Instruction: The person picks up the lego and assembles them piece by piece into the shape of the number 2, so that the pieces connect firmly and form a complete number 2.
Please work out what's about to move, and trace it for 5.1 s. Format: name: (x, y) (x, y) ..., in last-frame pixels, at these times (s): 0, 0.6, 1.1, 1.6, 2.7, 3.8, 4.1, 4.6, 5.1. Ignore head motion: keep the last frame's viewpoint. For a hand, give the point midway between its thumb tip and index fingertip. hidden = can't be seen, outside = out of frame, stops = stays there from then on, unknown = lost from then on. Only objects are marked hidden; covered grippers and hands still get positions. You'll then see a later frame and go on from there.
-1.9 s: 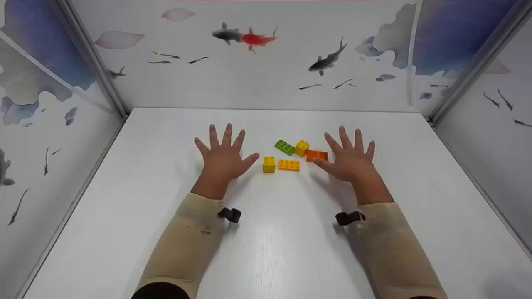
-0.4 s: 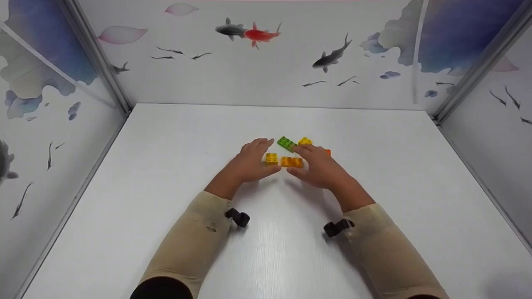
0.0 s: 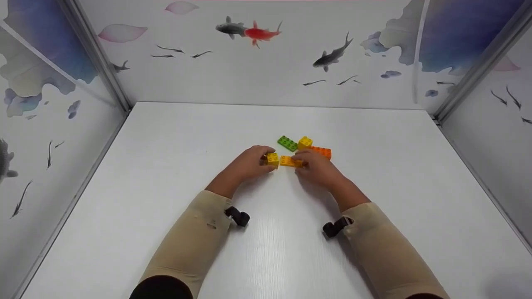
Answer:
flat yellow lego plate: (290, 161) (285, 167) (281, 172) stops
left hand: (279, 160) (279, 159) (281, 166) (281, 168) stops
right hand: (297, 166) (296, 169) (291, 172) (289, 174) (290, 171) (326, 151) (325, 155) (327, 155) (325, 150)

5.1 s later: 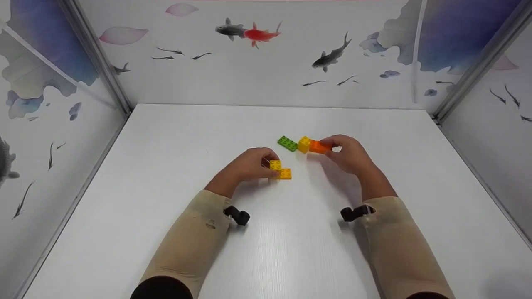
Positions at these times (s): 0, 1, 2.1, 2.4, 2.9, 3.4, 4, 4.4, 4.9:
orange long lego brick: (320, 147) (285, 157) (280, 160) stops
right hand: (325, 150) (290, 160) (286, 165) (286, 165) (286, 165) (287, 165) (307, 142) (310, 138) (310, 143)

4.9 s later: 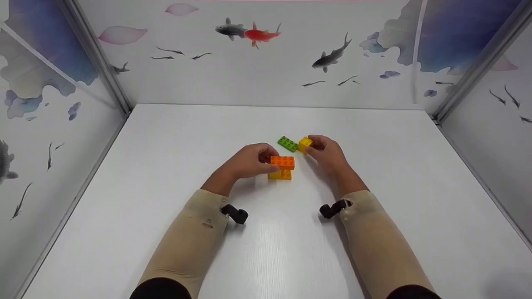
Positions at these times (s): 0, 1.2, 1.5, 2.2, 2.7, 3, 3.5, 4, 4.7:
yellow square lego brick: (304, 145) (302, 143) (295, 149) (289, 156) stops
right hand: (310, 144) (307, 142) (300, 146) (296, 153) (293, 154) (294, 154) (293, 154) (298, 144) (296, 149)

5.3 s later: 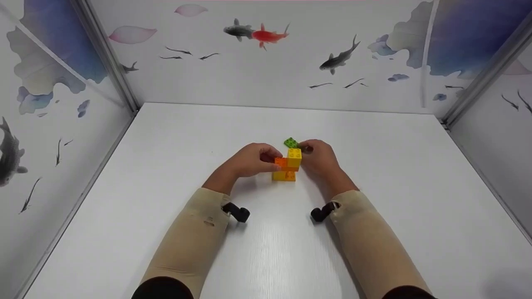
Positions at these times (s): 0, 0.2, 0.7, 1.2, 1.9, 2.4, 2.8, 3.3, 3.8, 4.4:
flat green lego plate: (293, 145) (293, 145) (302, 139) (307, 140) (291, 150) (290, 151) (290, 152) (289, 152) (288, 151) (289, 142)
right hand: (302, 152) (303, 152) (312, 144) (317, 144) (301, 152) (299, 155) (299, 155) (299, 154) (298, 164) (300, 158)

